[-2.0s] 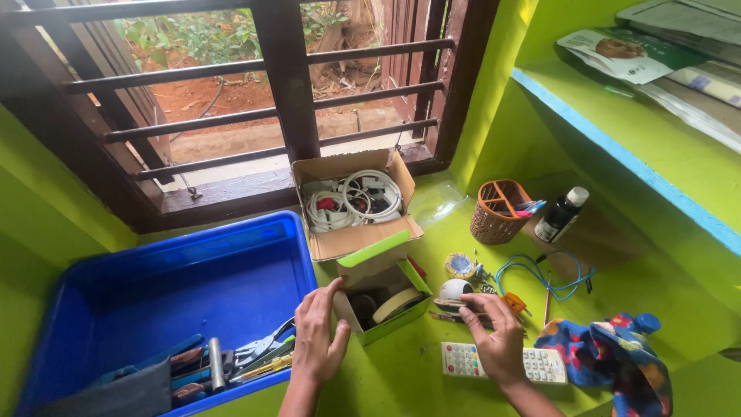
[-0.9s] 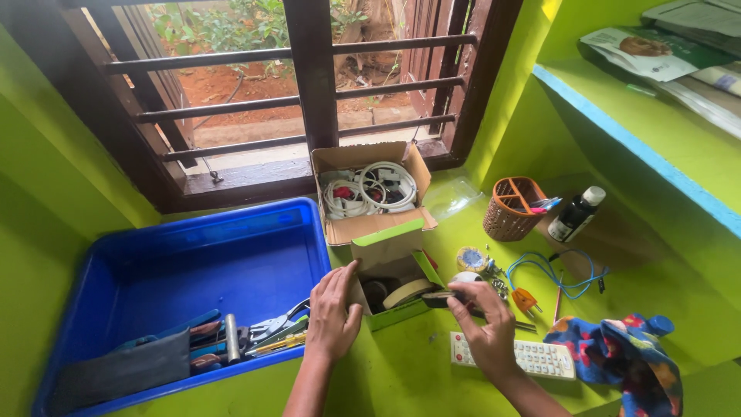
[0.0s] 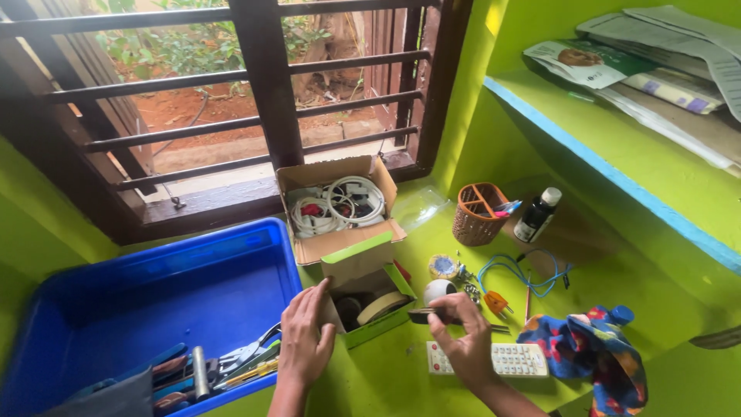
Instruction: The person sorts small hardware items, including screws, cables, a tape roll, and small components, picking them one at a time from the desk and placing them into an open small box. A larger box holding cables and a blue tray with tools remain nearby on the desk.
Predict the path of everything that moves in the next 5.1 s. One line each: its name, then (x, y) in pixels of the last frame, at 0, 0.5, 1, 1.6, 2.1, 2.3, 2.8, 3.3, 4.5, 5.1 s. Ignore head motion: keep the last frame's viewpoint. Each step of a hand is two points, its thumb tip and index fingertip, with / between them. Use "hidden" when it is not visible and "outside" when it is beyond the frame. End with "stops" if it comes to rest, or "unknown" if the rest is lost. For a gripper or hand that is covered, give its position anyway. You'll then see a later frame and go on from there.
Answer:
dark flat folding tool: (423, 314) (410, 335) (401, 339) (406, 343) stops
small yellow tape roll: (442, 268) (442, 268) (442, 268) (442, 268) (440, 261) (440, 262) (439, 260) (438, 247) (381, 267) (386, 259)
right hand: (434, 317)/(436, 307) (420, 330)/(422, 320) (417, 336)/(416, 322) (433, 302)/(435, 292) (434, 272)/(447, 246) (433, 275)/(446, 250) (430, 269)/(446, 250) (436, 247)/(442, 235) (371, 276)/(381, 247) (395, 264)/(393, 245)

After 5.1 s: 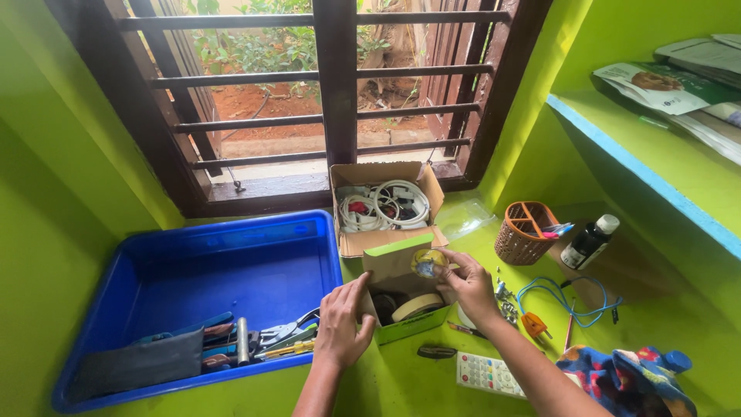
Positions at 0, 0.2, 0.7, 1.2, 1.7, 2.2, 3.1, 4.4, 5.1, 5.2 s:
small yellow tape roll: (428, 264) (424, 278) (416, 287) (409, 293) stops
right hand: (437, 269)/(437, 251) (434, 277)/(432, 258) (431, 288)/(417, 277) (424, 288)/(412, 284) (433, 285)/(414, 287) (423, 287)/(412, 286) (429, 278)/(413, 280) (448, 359)/(443, 344) stops

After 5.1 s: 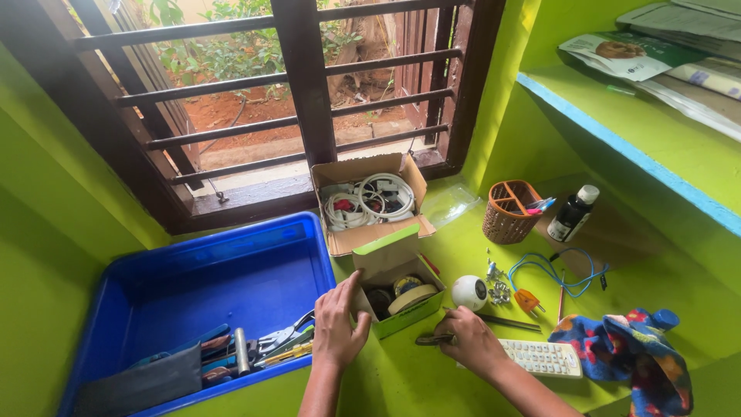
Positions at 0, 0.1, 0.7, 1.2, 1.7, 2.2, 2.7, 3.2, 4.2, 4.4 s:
dark flat folding tool: (433, 339) (433, 339) (446, 313) (421, 280) hidden hidden hidden hidden hidden hidden
right hand: (443, 347)/(438, 333) (442, 347)/(437, 333) (461, 320)/(461, 310) (433, 288)/(427, 274) (412, 267)/(410, 270) (407, 273)/(413, 278) (402, 282)/(402, 281) (410, 274)/(410, 279) (459, 282)/(454, 273) (459, 281)/(455, 273)

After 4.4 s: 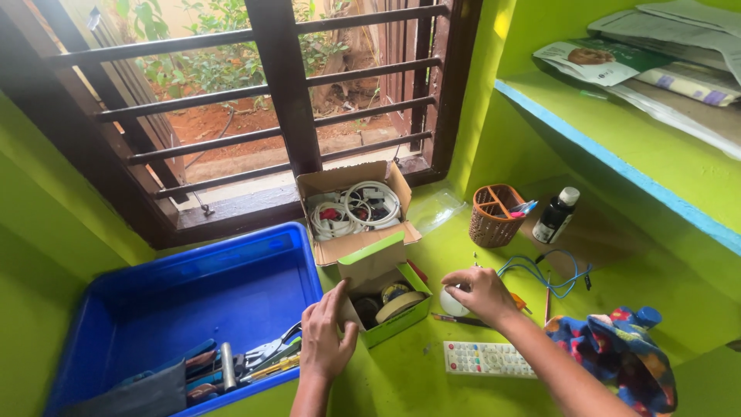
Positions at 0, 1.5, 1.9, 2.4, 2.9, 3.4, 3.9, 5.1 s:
small red tool: (419, 273) (419, 273) (418, 269) (415, 268) (415, 264) (429, 260) (444, 270) (376, 272)
right hand: (448, 290)/(444, 281) (428, 271)/(427, 265) (413, 272)/(430, 267) (410, 270)/(430, 268) (406, 267)/(430, 269) (432, 275)/(443, 266) (440, 280)/(448, 272) (387, 283)/(380, 263)

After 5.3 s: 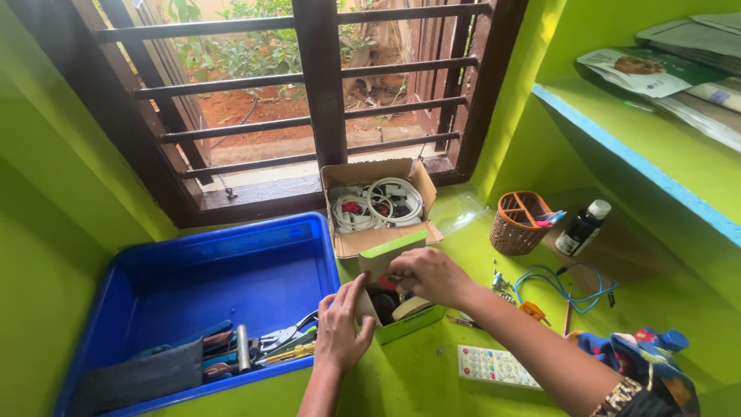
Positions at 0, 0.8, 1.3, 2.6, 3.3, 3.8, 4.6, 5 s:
right hand: (400, 287)/(392, 273) (412, 281)/(414, 284) (408, 279)/(406, 284) (409, 295)/(406, 290) (453, 280)/(451, 273) (506, 289)/(505, 280) (541, 299)/(540, 291) (516, 307)/(517, 297)

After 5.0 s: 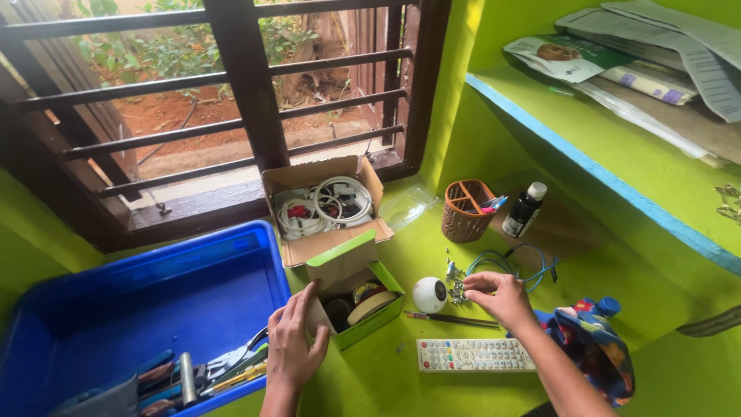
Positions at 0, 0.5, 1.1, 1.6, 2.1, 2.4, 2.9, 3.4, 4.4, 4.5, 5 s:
small silver and blue component: (452, 269) (452, 269) (452, 269) (452, 269) (452, 269) (452, 269) (452, 269) (452, 266) (411, 260) (394, 264) (342, 299)
right hand: (467, 293)/(467, 282) (458, 304)/(457, 291) (450, 304)/(448, 292) (421, 289)/(422, 277) (484, 283)/(484, 271) (485, 289)/(484, 277) (465, 287)/(460, 277) (448, 275)/(448, 265) (420, 260)/(413, 254) (406, 264)/(399, 258) (343, 302)/(340, 294)

